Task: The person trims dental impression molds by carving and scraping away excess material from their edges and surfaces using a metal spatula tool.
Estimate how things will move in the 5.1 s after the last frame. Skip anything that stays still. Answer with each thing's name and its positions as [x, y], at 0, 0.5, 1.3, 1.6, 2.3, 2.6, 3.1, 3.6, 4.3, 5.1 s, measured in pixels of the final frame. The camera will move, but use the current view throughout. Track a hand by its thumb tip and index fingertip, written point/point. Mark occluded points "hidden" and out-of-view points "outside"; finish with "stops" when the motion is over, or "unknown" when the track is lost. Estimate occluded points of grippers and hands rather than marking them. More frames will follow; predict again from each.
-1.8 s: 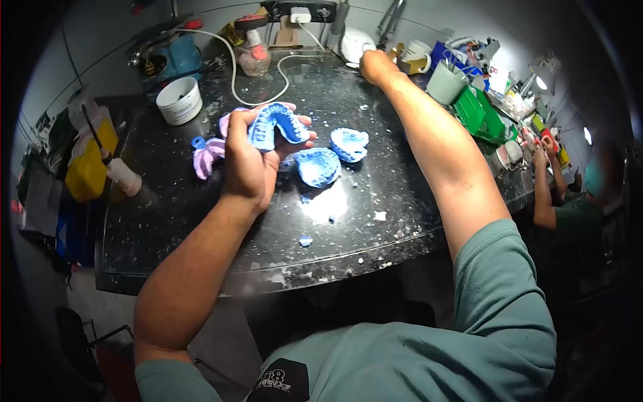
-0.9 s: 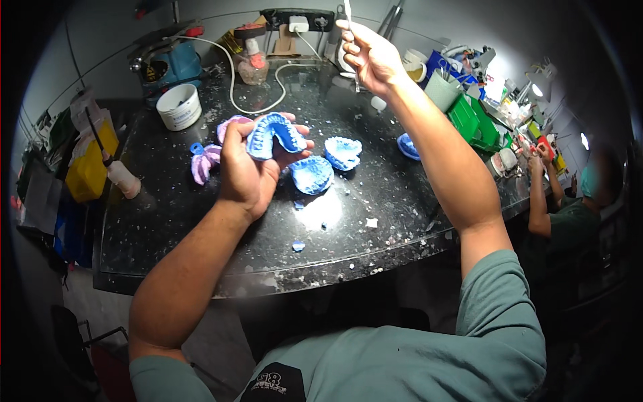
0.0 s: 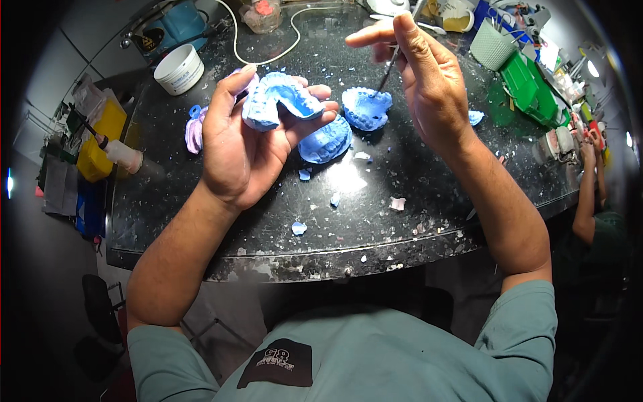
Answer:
blue horseshoe-shaped dental mold: [278, 95] [279, 94] [282, 97] [280, 97] [292, 102] [295, 102] [293, 103] [283, 103] [297, 118] [299, 118]
metal spatula carving tool: [400, 45] [402, 66] [397, 55] [395, 65] [406, 66] [406, 70] [402, 70] [418, 62] [406, 61] [403, 61]
left hand: [241, 66]/[306, 75] [244, 67]/[299, 67] [226, 61]/[301, 67] [226, 62]/[297, 66] [249, 64]/[308, 70] [255, 66]/[304, 67] [257, 66]/[303, 64] [253, 68]/[309, 71] [274, 84]/[335, 89] [274, 85]/[336, 91]
right hand: [405, 19]/[358, 38] [352, 71]/[337, 62] [345, 85]/[335, 82] [339, 96]/[327, 89] [341, 87]/[330, 82] [337, 92]/[328, 85] [335, 98]/[323, 90] [355, 73]/[340, 68] [354, 74]/[339, 70] [356, 74]/[337, 72]

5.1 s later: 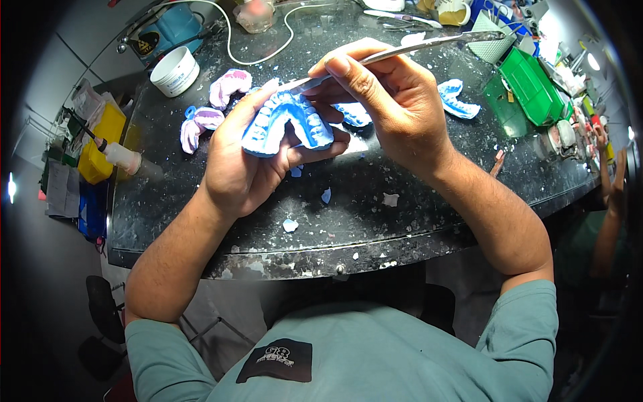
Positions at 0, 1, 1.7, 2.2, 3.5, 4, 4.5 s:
blue horseshoe-shaped dental mold: [287, 115] [281, 114] [280, 128] [279, 127] [288, 148] [292, 155] [289, 154]
metal spatula carving tool: [390, 52] [385, 63] [386, 72] [389, 74] [362, 73] [353, 77] [367, 74]
left hand: [262, 83]/[325, 87] [259, 82]/[320, 84] [254, 82]/[322, 99] [244, 80]/[324, 101] [259, 80]/[329, 86] [269, 80]/[346, 116] [259, 79]/[341, 113]
right hand: [341, 67]/[323, 67] [333, 78]/[308, 76] [322, 103]/[304, 93] [319, 104]/[304, 93] [321, 96]/[298, 103] [323, 95]/[298, 118] [329, 100]/[306, 110]

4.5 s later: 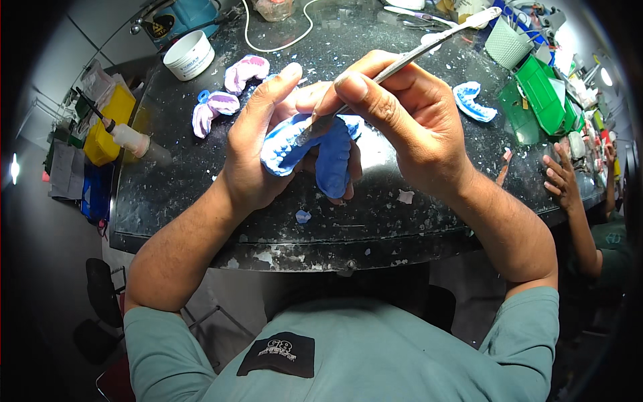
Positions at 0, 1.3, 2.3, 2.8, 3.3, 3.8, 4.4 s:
metal spatula carving tool: [397, 66] [387, 70] [409, 73] [411, 86] [411, 78] [408, 74] [400, 77]
left hand: [283, 63]/[363, 105] [301, 75]/[363, 92] [281, 62]/[364, 93] [281, 63]/[362, 91] [275, 59]/[365, 91] stops
right hand: [357, 89]/[331, 98] [351, 92]/[321, 103] [354, 100]/[331, 102] [341, 116]/[322, 102] [349, 102]/[328, 97] [360, 96]/[332, 92] [346, 100]/[323, 92]

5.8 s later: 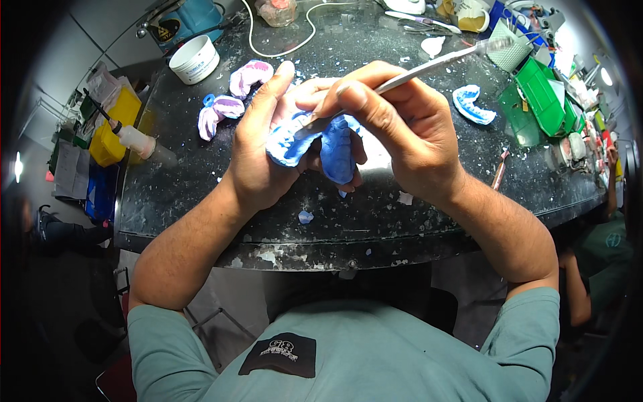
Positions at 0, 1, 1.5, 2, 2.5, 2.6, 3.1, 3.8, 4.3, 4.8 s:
blue horseshoe-shaped dental mold: [311, 136] [311, 134] [312, 137] [311, 138] [312, 140] [312, 139] [310, 137] [310, 133] [286, 87] [287, 77]
metal spatula carving tool: [404, 78] [409, 86] [410, 75] [401, 74] [409, 76] [408, 76] [409, 71] [409, 76] [428, 72] [404, 83]
left hand: [280, 62]/[360, 97] [280, 63]/[362, 97] [281, 60]/[366, 95] [282, 62]/[361, 99] [284, 60]/[359, 98] [284, 59]/[358, 96] [280, 56]/[360, 95] [277, 58]/[354, 88] [282, 80]/[320, 66] [312, 85]/[310, 56]
right hand: [356, 98]/[331, 99] [348, 110]/[326, 99] [360, 98]/[338, 95] [356, 94]/[332, 96] [359, 99]/[335, 99] [356, 101]/[331, 99] [358, 95]/[335, 95] [363, 90]/[335, 92] [391, 52]/[361, 27] [365, 78]/[354, 47]

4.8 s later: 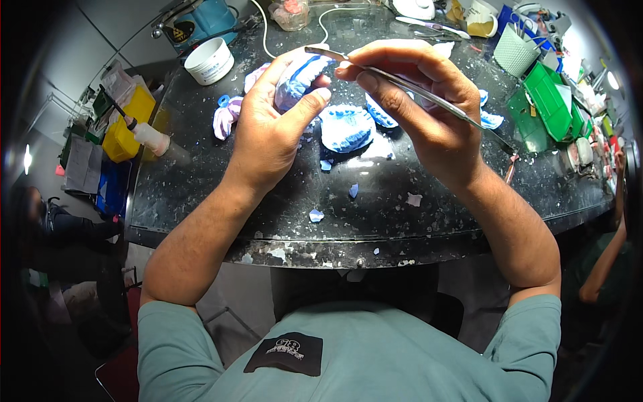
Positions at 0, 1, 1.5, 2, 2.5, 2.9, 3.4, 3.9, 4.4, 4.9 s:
blue horseshoe-shaped dental mold: [300, 80] [306, 90] [309, 101] [295, 99] [301, 96] [306, 102] [306, 107] [304, 111] stops
metal spatula carving tool: [412, 87] [443, 64] [447, 69] [435, 53] [404, 57] [423, 62] [422, 63] [416, 69] stops
left hand: [324, 88]/[322, 61] [330, 97]/[339, 68] [336, 105]/[340, 75] [259, 78]/[314, 65] [302, 116]/[292, 65] [318, 124]/[295, 67] [319, 135]/[298, 70] [313, 143]/[301, 75] [313, 142]/[302, 77] [311, 143]/[303, 82]
right hand: [375, 82]/[364, 53] [409, 64]/[391, 56] [403, 69]/[388, 57] [411, 41]/[384, 31] [394, 53]/[360, 52] [398, 64]/[374, 67] [397, 68]/[373, 71] [390, 78]/[366, 75] [383, 80]/[359, 78] [379, 79]/[354, 84]

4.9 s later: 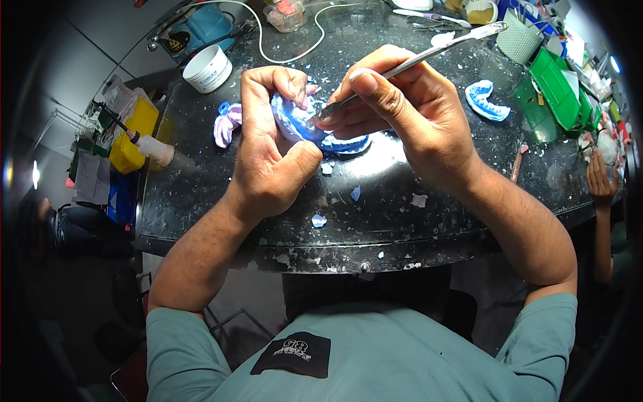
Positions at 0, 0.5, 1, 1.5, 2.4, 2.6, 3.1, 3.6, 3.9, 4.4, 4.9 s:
metal spatula carving tool: [405, 65] [413, 71] [416, 68] [397, 68] [430, 53] [427, 59] [415, 60] [413, 69] stops
left hand: [308, 147]/[295, 86] [304, 138]/[290, 80] [309, 146]/[285, 81] [301, 140]/[292, 79] [307, 130]/[333, 65] [307, 131]/[327, 61] [305, 133]/[318, 56] [303, 135]/[313, 50] [302, 135]/[307, 40] [304, 133]/[305, 42] [306, 131]/[307, 42]
right hand: [370, 78]/[346, 85] [374, 83]/[348, 80] [384, 78]/[357, 77] [382, 66]/[354, 76] [402, 56]/[374, 58] [398, 67]/[368, 68] [380, 74]/[355, 75] [371, 86]/[348, 86] [396, 67]/[364, 73] [386, 77]/[358, 77] [385, 77]/[358, 80]

